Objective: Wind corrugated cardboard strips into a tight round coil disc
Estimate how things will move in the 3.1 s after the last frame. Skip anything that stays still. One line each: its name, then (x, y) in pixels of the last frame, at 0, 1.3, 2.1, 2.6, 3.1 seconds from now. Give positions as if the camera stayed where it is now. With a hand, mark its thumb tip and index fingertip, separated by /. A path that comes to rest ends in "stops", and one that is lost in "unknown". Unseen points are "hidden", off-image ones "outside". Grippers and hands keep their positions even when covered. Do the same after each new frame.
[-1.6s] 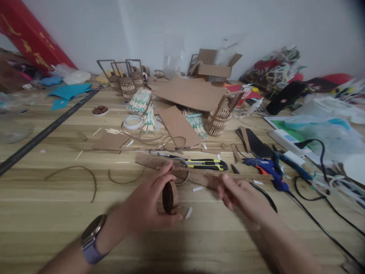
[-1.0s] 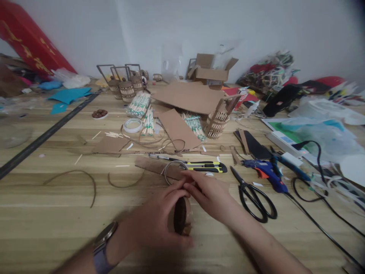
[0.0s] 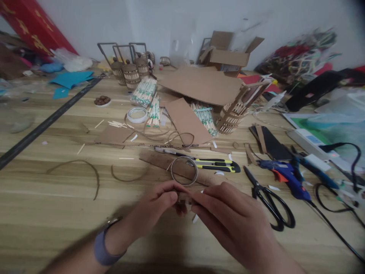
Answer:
round corrugated cardboard coil: (181, 201) (174, 203) (174, 209) (187, 197) (186, 196)
narrow corrugated cardboard strip: (197, 195) (252, 217) (231, 198) (237, 187) (205, 192)
left hand: (184, 193)/(190, 197) (192, 206)/(190, 204) (180, 217)/(191, 202) (181, 200)/(190, 192) (174, 196)/(183, 189)
right hand: (198, 203)/(191, 199) (191, 206)/(186, 203) (194, 213)/(185, 207) (194, 199)/(189, 199) (201, 197)/(193, 189)

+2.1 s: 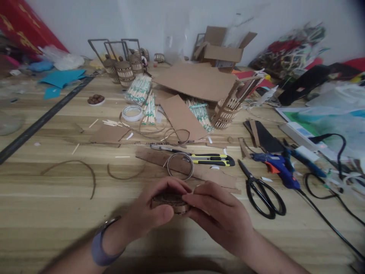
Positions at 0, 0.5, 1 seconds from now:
round corrugated cardboard coil: (170, 202) (183, 191) (182, 189)
narrow corrugated cardboard strip: (224, 189) (230, 179) (200, 185)
left hand: (175, 209)/(187, 196) (177, 194)/(185, 186) (170, 190)/(178, 183)
right hand: (189, 205)/(181, 200) (190, 193)/(185, 193) (196, 190)/(189, 183)

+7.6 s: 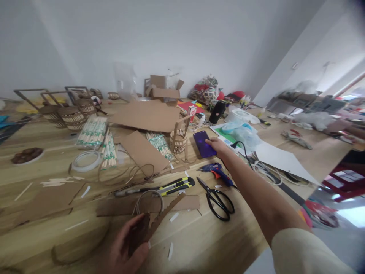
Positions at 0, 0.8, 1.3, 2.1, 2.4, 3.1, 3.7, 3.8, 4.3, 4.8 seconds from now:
narrow corrugated cardboard strip: (164, 212) (165, 211) (165, 212) (166, 213) (166, 209) (180, 212) (173, 206) stops
smartphone: (204, 144) (213, 133) (204, 139) (198, 147) stops
right hand: (202, 137)/(202, 137) (222, 126)/(207, 129) (200, 132)/(196, 136) (193, 157)/(191, 161) (154, 247)/(151, 224) (161, 229)/(160, 229) (157, 229)/(163, 232) (158, 226)/(164, 232) stops

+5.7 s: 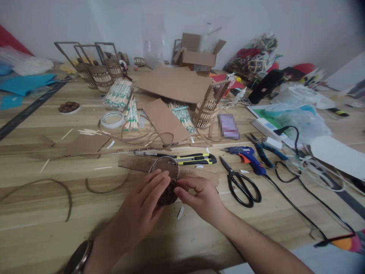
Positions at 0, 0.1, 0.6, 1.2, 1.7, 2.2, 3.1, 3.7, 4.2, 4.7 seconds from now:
round corrugated cardboard coil: (167, 192) (167, 192) (160, 193) (151, 202) (121, 219) (149, 227) (163, 216) (159, 203) stops
narrow corrugated cardboard strip: (178, 174) (176, 175) (169, 176) (180, 210) (178, 219) (176, 230) (191, 223) (190, 206) (193, 211) (196, 216)
thin roll of white double-sided tape: (166, 169) (166, 169) (166, 169) (165, 166) (176, 169) (166, 179) (159, 175) (146, 167) stops
short piece of white tape: hidden hidden hidden hidden hidden hidden hidden (189, 167) (174, 188) (174, 190)
left hand: (159, 197)/(172, 178) (164, 197)/(167, 173) (161, 195)/(159, 173) (156, 217)/(163, 184) (130, 253)/(145, 190) (154, 262)/(169, 210) (163, 225)/(168, 196) (164, 212)/(164, 187) (167, 210)/(172, 187) (170, 210)/(174, 190)
right hand: (175, 187)/(182, 201) (175, 186)/(178, 199) (167, 193)/(167, 196) (170, 185)/(167, 184) (192, 175)/(189, 177) (187, 162)/(184, 161) (176, 178)/(173, 182) (189, 165)/(192, 166) (177, 197)/(170, 186) (175, 199)/(170, 188)

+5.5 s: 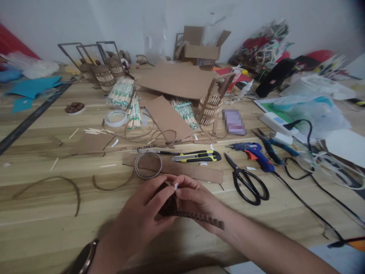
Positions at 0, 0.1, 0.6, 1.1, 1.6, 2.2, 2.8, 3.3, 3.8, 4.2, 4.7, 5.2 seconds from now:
round corrugated cardboard coil: (168, 200) (168, 200) (168, 200) (169, 206) (175, 215) (176, 207) (168, 195) (168, 197) (168, 197) (168, 196) (168, 197) (171, 199)
narrow corrugated cardboard strip: (201, 218) (201, 219) (202, 221) (204, 237) (206, 254) (198, 221) (198, 214) (201, 219) (201, 218) (200, 217) (201, 221) (204, 220)
short piece of white tape: (176, 186) (176, 187) (174, 188) (177, 195) hidden hidden (176, 188) (176, 189) (175, 191) (175, 189) (175, 191) (177, 192)
left hand: (172, 205)/(177, 189) (171, 205)/(177, 189) (169, 207)/(172, 188) (170, 213)/(174, 202) (174, 220)/(179, 212) (171, 206)/(180, 187) (166, 199)/(173, 179) (172, 205)/(173, 183) (169, 204)/(171, 182) (168, 203)/(172, 182) (168, 204)/(172, 182) (170, 206)/(173, 183)
right hand: (176, 193)/(177, 187) (176, 193)/(177, 187) (176, 195)/(177, 187) (177, 203)/(176, 186) (178, 201)/(171, 185) (168, 189)/(170, 201) (170, 196)/(168, 191) (175, 192)/(178, 194) (180, 187)/(178, 192) (179, 189)/(177, 194) (179, 189)/(176, 195) (181, 187)/(176, 195)

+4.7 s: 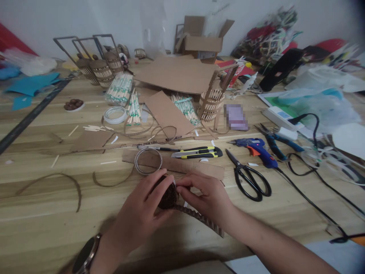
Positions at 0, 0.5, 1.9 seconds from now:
narrow corrugated cardboard strip: (201, 218) (204, 217) (207, 223)
short piece of white tape: (175, 187) (177, 188) (181, 193)
left hand: (168, 200)/(171, 179) (170, 202)/(173, 180) (174, 208)/(175, 182)
right hand: (178, 185)/(176, 192) (181, 184)/(176, 191) (190, 182)/(187, 191)

